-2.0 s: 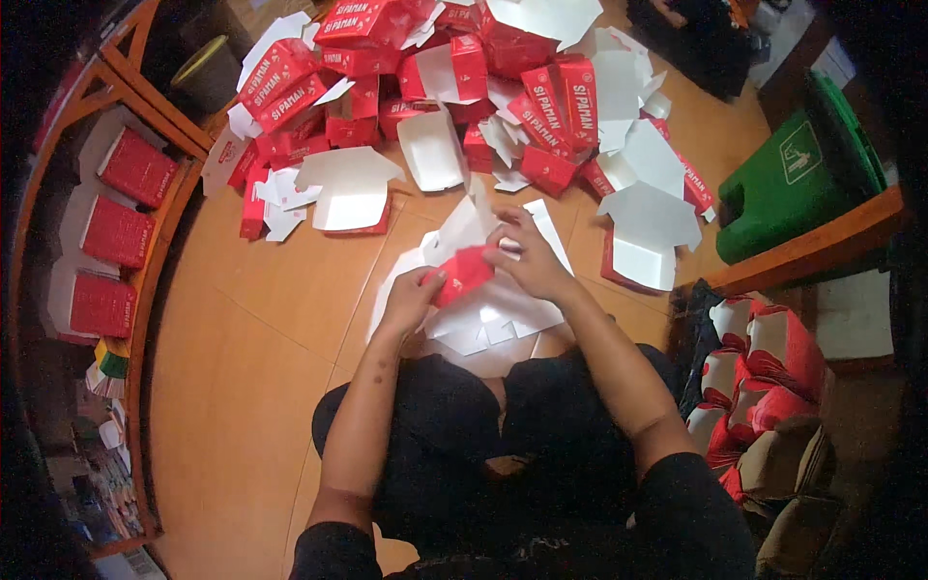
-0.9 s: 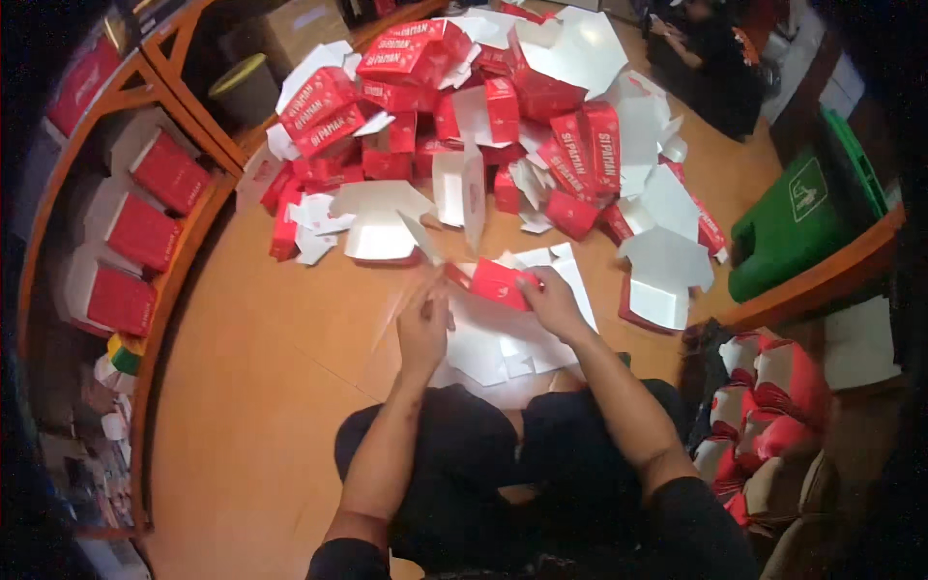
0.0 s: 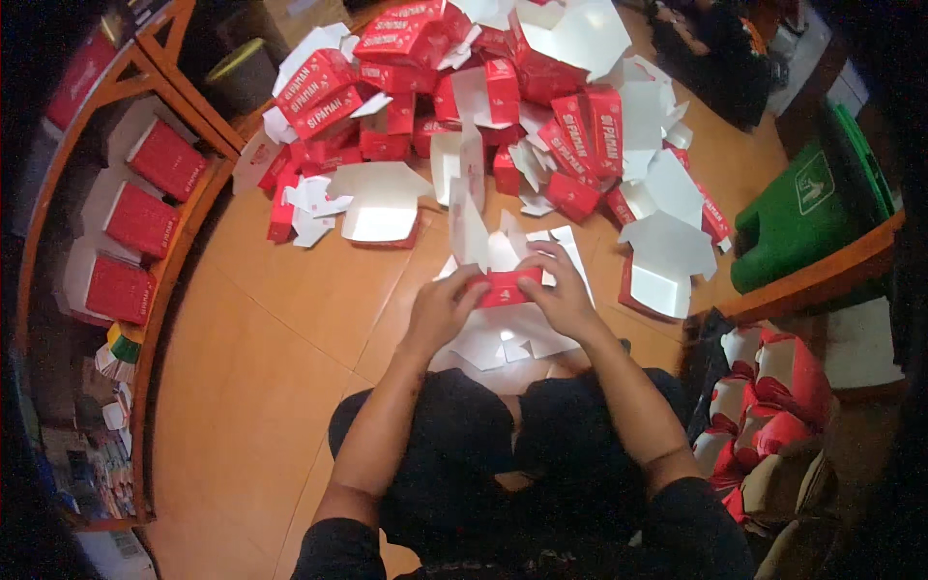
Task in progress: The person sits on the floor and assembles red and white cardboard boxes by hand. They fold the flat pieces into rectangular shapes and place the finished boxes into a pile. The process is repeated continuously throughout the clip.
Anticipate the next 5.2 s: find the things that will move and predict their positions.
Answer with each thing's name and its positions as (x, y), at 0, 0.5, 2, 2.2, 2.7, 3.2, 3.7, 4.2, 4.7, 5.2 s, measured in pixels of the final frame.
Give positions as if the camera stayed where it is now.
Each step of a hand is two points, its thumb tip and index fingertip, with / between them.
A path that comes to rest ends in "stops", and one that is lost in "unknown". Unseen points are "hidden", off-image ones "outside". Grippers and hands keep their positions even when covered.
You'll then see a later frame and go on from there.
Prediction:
red and white cardboard box: (496, 275) (450, 225) (484, 341) (476, 330) (481, 318) (482, 294) (484, 312) (365, 247) (297, 257) (297, 257)
red and white cardboard box: (510, 331) (510, 331) (510, 331) (510, 331) (510, 331) (510, 331) (510, 331) (510, 331) (510, 331) (480, 299)
left hand: (479, 282)/(474, 271) (359, 254)/(390, 251) (489, 336)/(475, 339) (485, 334)/(480, 346) (486, 324)/(477, 338) (467, 301)/(459, 320) (481, 307)/(468, 322) (367, 278)/(339, 264) (495, 302)/(483, 294) (513, 330)/(498, 325)
right hand: (521, 283)/(529, 265) (537, 260)/(540, 242) (503, 329)/(511, 325) (504, 328)/(512, 325) (507, 309)/(505, 297) (516, 269)/(519, 266) (494, 311)/(494, 299) (556, 260)/(571, 243) (557, 294)/(558, 283) (498, 303)/(500, 308)

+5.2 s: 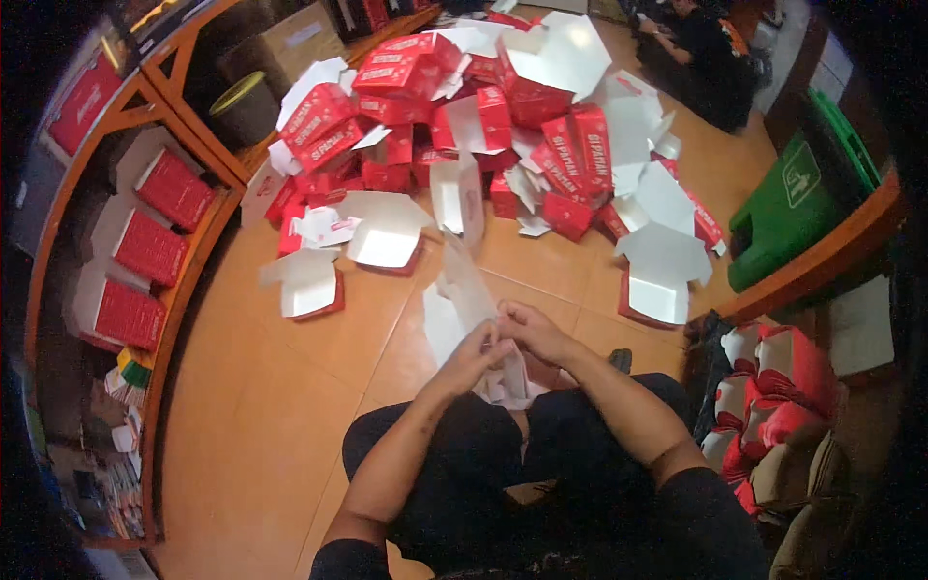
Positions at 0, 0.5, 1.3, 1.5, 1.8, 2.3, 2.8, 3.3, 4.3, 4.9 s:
red and white cardboard box: (476, 312) (500, 310) (493, 302) (481, 314) (461, 294) (483, 286) (483, 308) (475, 323) (500, 309) (478, 255)
left hand: (513, 345)/(499, 341) (488, 337)/(502, 328) (466, 319)/(475, 324) (452, 309)/(461, 321) (495, 318)/(495, 302) (498, 316)/(497, 311) (479, 304)/(483, 308) (481, 310)/(484, 312) (492, 311)/(485, 303) (398, 271)/(430, 280)
right hand: (497, 320)/(500, 325) (517, 297)/(513, 298) (552, 302)/(555, 290) (571, 301)/(579, 275) (504, 326)/(488, 286) (543, 270)/(540, 279) (518, 286)/(523, 281) (506, 311)/(515, 303) (523, 311)/(530, 306) (565, 268)/(563, 258)

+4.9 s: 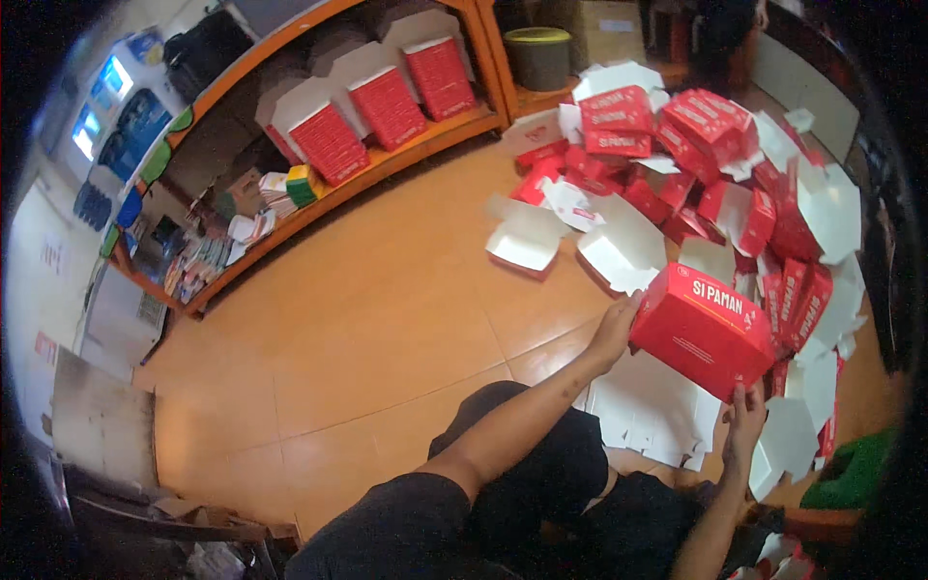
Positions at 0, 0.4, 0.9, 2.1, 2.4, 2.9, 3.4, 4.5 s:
red and white cardboard box: (702, 331) (691, 358) (666, 394) (666, 394) (671, 383) (668, 390) (672, 385) (659, 388)
left hand: (636, 293)/(650, 319) (657, 340)/(659, 307) (662, 383)/(657, 383) (645, 375)/(630, 377) (649, 363)/(636, 366) (651, 367)/(637, 372) (654, 365)/(641, 369) (649, 383)/(638, 379)
right hand: (738, 389)/(739, 379) (710, 394)/(707, 389) (685, 405)/(683, 414) (682, 390)/(687, 374) (694, 378)/(695, 374) (665, 385)/(671, 375) (674, 379)/(677, 368) (663, 391)/(661, 392)

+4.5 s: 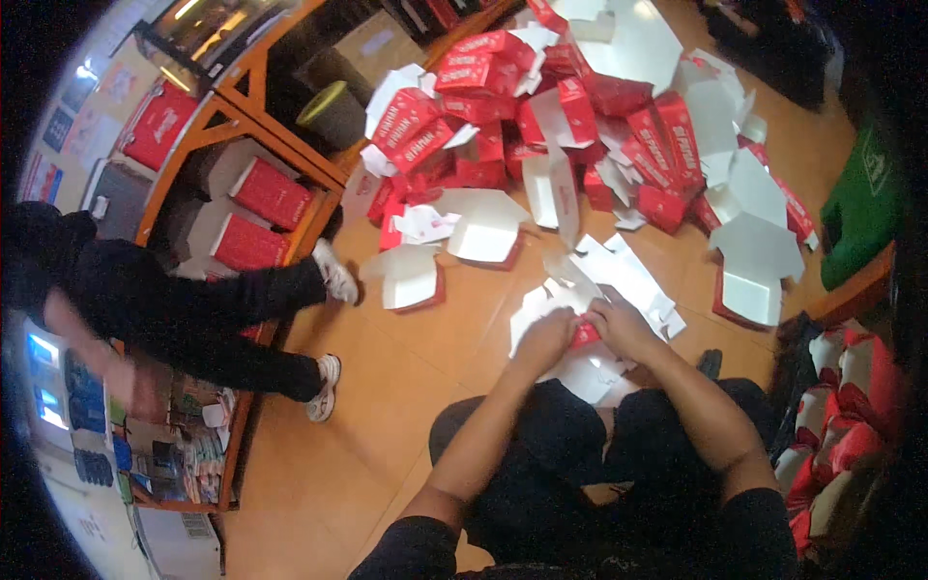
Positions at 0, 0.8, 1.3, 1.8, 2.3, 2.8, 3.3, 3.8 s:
red and white cardboard box: (577, 322) (464, 235) (481, 223) stops
red and white cardboard box: (624, 287) (624, 287) (602, 311) (571, 309) (571, 306) (581, 311) (580, 296) (605, 293)
left hand: (577, 320)/(568, 322) (509, 290)/(497, 273) (586, 354)/(577, 341) (596, 312)/(602, 325) (601, 328)/(592, 328) (601, 335)/(606, 313) (564, 303)/(579, 298) (612, 350)/(617, 298)
right hand: (593, 318)/(594, 318) (629, 279)/(635, 257) (655, 312)/(662, 298) (599, 345)/(607, 341) (603, 343)/(612, 348) (610, 351)/(620, 343) (629, 308)/(614, 280) (622, 313)/(624, 282)

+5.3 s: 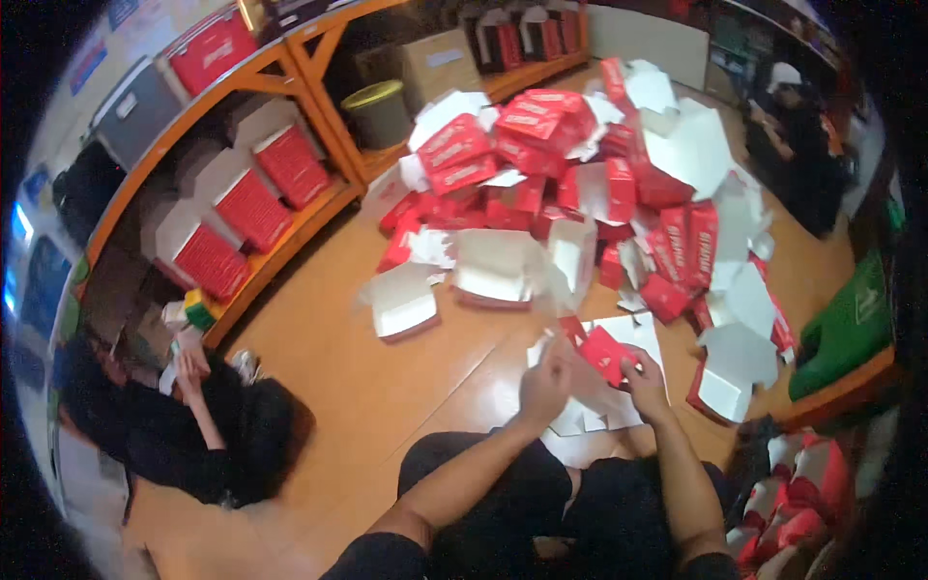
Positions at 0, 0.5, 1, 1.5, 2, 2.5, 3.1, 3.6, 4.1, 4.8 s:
red and white cardboard box: (594, 358) (585, 366) (585, 374) (571, 323) (578, 376) (576, 377) (563, 387) (568, 400) (572, 364) (573, 371)
left hand: (568, 363)/(561, 333) (585, 369)/(579, 348) (583, 382)/(574, 379) (493, 310)/(515, 314) (558, 389)/(561, 343) (566, 379)/(566, 379) (569, 391)/(554, 385) (570, 397)/(559, 397) (566, 361)/(549, 371) (571, 361)/(552, 374)
right hand: (624, 359)/(620, 352) (617, 375)/(621, 358) (616, 382)/(622, 376) (640, 357)/(635, 351) (604, 384)/(603, 384) (606, 383)/(610, 386) (589, 397)/(593, 397) (593, 397)/(592, 390) (609, 354)/(610, 345) (587, 381)/(587, 361)

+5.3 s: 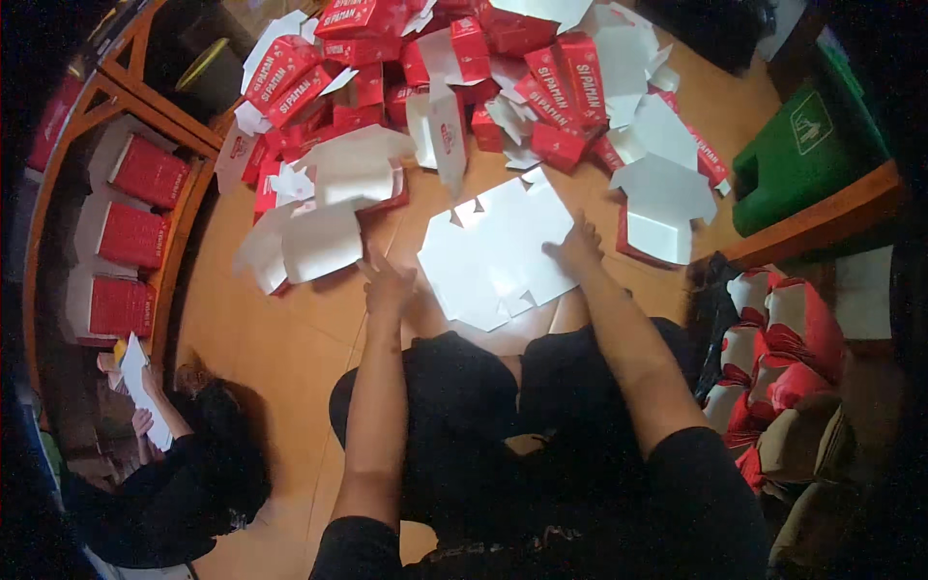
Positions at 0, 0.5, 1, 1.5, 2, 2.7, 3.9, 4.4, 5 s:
red and white cardboard box: (497, 249) (478, 242) (477, 242) (495, 229) (464, 242) (489, 246) (473, 233) (481, 244) (443, 188)
left hand: (406, 269)/(368, 245) (503, 263)/(494, 268) (480, 275)/(496, 261) (450, 251)/(467, 248) (458, 239)/(479, 237) (473, 252)/(472, 261) (427, 234)/(411, 212) (461, 236)/(447, 224) (383, 225)/(398, 233)
right hand: (548, 245)/(580, 213) (512, 267)/(511, 262) (481, 295)/(508, 272) (557, 234)/(551, 216) (487, 275)/(465, 245) (513, 229)/(522, 221) (507, 234)/(512, 227) (504, 254)/(514, 246) (541, 201)/(563, 155)

